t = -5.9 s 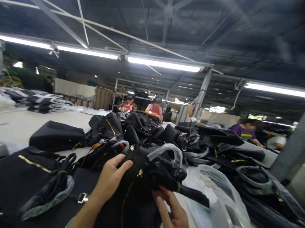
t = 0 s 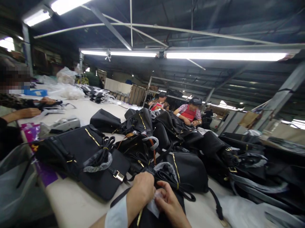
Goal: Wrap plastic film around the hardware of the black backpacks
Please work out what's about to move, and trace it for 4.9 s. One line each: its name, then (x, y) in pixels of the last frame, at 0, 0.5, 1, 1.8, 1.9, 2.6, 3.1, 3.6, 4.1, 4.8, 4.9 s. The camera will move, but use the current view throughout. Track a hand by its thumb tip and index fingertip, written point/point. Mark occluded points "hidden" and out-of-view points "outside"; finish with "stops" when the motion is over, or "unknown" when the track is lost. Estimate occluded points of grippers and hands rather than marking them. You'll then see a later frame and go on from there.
black backpack with gold zipper: (150, 206) (150, 216) (150, 216) (147, 216) (147, 216) (147, 218) (143, 218) (142, 220) stops
small clear plastic film sleeve: (154, 205) (152, 210) (150, 196) (148, 203) (150, 202) (146, 202) (144, 203) (143, 203) (142, 200) (144, 195) (144, 195)
left hand: (150, 187)/(150, 185) (144, 184)/(146, 191) (144, 188)/(149, 189) (144, 187)/(144, 199) (148, 187)/(146, 200) (144, 193)/(143, 195) (144, 195)/(144, 192) (144, 196)/(142, 194) (145, 193)/(143, 193) (145, 197)/(144, 193) (145, 197)/(144, 193)
right hand: (154, 196)/(157, 186) (152, 200)/(154, 201) (149, 185)/(154, 188) (151, 185)/(154, 187) (150, 185)/(153, 187) (147, 189)/(150, 191) (147, 193)/(148, 192) (150, 194)/(149, 192) (148, 195)/(148, 193) (150, 191)/(146, 181) (149, 191)/(145, 179)

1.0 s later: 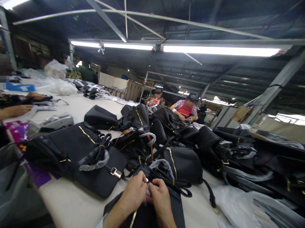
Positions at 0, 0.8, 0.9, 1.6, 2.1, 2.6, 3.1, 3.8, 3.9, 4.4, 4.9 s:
black backpack with gold zipper: (148, 208) (145, 208) (145, 208) (145, 210) (141, 210) (140, 212) (140, 212) (140, 214) (140, 214) stops
small clear plastic film sleeve: (148, 191) (147, 198) (148, 197) (144, 197) (142, 197) (141, 197) (140, 195) (142, 190) stops
left hand: (142, 184)/(147, 184) (142, 182)/(143, 194) (146, 182)/(145, 195) (142, 188)/(142, 190) (142, 189)/(142, 187) (142, 191)/(141, 189) (143, 188)/(141, 188) (143, 192)/(142, 188) (143, 192)/(142, 188) (140, 194)/(141, 189) (141, 189)/(141, 191)
right hand: (147, 180)/(152, 183) (149, 181)/(152, 182) (148, 181)/(151, 182) (145, 185)/(148, 186) (145, 187)/(146, 187) (148, 189)/(147, 187) (146, 190)/(146, 188) (148, 186)/(144, 177) (147, 186)/(143, 174) (146, 185)/(140, 187) (146, 186)/(142, 189)

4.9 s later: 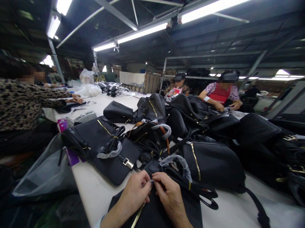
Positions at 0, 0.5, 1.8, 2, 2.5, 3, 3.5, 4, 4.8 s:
black backpack with gold zipper: (154, 208) (156, 207) (155, 208) (155, 210) (156, 209) (154, 204) stops
left hand: (150, 183)/(151, 185) (148, 183)/(149, 186) (148, 181)/(152, 182) (148, 182)/(151, 182) (155, 177)/(154, 181) (159, 181)/(154, 179) (156, 183)/(154, 184) (154, 183)/(153, 185) (155, 185)/(153, 187)
right hand: (156, 181)/(151, 183) (159, 180)/(155, 170) (157, 181)/(151, 179) (158, 181)/(152, 184) (159, 181)/(153, 185) (162, 176)/(159, 176) (157, 179)/(156, 187) (156, 180)/(151, 182) (160, 182)/(155, 179)

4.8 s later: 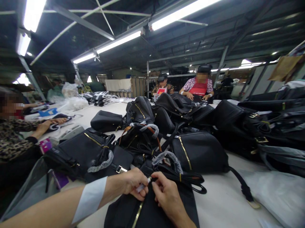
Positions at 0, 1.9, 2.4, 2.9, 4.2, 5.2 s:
black backpack with gold zipper: (152, 206) (162, 201) (162, 201) (162, 201) (154, 204) (155, 210)
left hand: (150, 187)/(148, 189) (152, 172)/(147, 177) (150, 172)/(148, 177) (149, 181)/(147, 184) (148, 183)/(149, 184) unknown

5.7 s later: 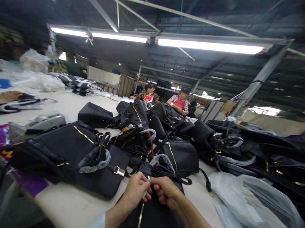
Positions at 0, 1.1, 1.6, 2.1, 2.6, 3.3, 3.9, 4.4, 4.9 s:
small clear plastic film sleeve: (146, 190) (152, 193) (153, 192) (151, 195) (150, 195) stops
left hand: (150, 182)/(147, 183) (146, 181)/(148, 183) (144, 178)/(148, 188) (145, 180)/(148, 185) (147, 182)/(148, 188) (147, 181)/(148, 185) (150, 184)/(149, 190) stops
right hand: (149, 179)/(154, 186) (150, 178)/(153, 184) (150, 179)/(153, 184) (148, 183)/(155, 187) (149, 186)/(154, 188) (150, 185)/(155, 186) (150, 182)/(151, 187) (149, 182)/(147, 184) (149, 180)/(147, 182)

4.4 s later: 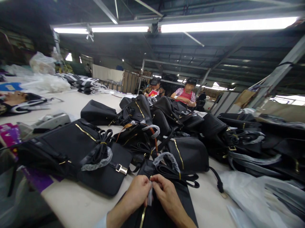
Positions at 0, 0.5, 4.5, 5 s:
black backpack with gold zipper: (153, 205) (154, 205) hidden (151, 183)
left hand: (151, 185)/(151, 190) (152, 184)/(152, 191) (80, 118)/(78, 123) unknown

